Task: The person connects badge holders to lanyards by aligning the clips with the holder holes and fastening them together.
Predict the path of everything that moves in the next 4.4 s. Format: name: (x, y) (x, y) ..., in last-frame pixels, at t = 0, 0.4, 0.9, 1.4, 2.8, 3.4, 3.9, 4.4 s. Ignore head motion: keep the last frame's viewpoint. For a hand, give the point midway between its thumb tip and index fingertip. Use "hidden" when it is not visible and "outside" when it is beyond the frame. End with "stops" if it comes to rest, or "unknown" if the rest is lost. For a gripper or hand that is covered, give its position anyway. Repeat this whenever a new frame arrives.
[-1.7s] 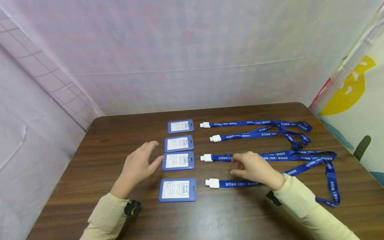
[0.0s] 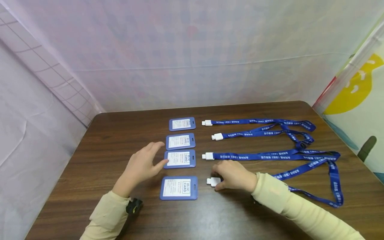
left hand: (165, 153) (171, 161) (178, 170) (182, 183) stops

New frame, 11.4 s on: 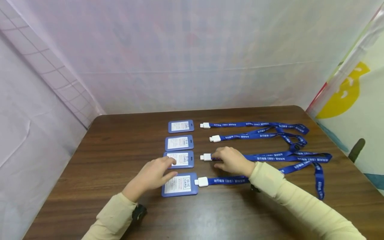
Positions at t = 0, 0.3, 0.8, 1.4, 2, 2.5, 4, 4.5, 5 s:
left hand: (175, 169) (175, 168) (175, 167) (175, 159) stops
right hand: (211, 162) (209, 158) (205, 158) (205, 159) (205, 159) (205, 159) (203, 158) stops

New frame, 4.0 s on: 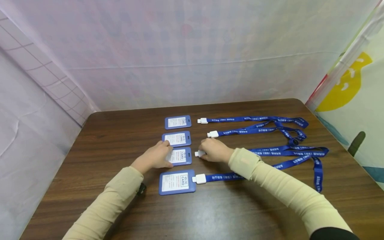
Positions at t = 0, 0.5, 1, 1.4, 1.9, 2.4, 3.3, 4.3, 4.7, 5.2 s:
left hand: (171, 159) (171, 159) (171, 159) (171, 159) (171, 160) (171, 161) (171, 162) (171, 162) (172, 157) (175, 149)

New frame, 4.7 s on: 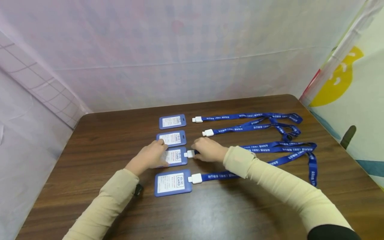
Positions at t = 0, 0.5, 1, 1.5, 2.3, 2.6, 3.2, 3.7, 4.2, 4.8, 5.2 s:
left hand: (167, 157) (169, 149) (169, 149) (170, 149) (170, 149) (170, 148) (170, 146) (169, 143) (165, 137) (168, 139) (168, 139)
right hand: (192, 155) (202, 151) (204, 146) (204, 139) (204, 135) stops

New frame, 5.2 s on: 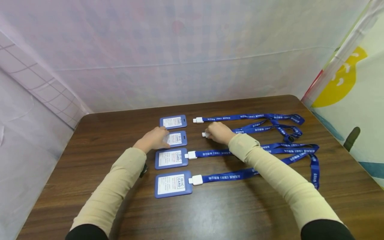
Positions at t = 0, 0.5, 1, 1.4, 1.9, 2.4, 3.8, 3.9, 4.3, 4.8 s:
blue lanyard with white clip: (250, 128) (250, 128) (249, 128) (248, 128) (246, 129) (245, 129) (240, 130) stops
right hand: (207, 136) (207, 136) (205, 136) (204, 136) (202, 136) (201, 136) (195, 138) stops

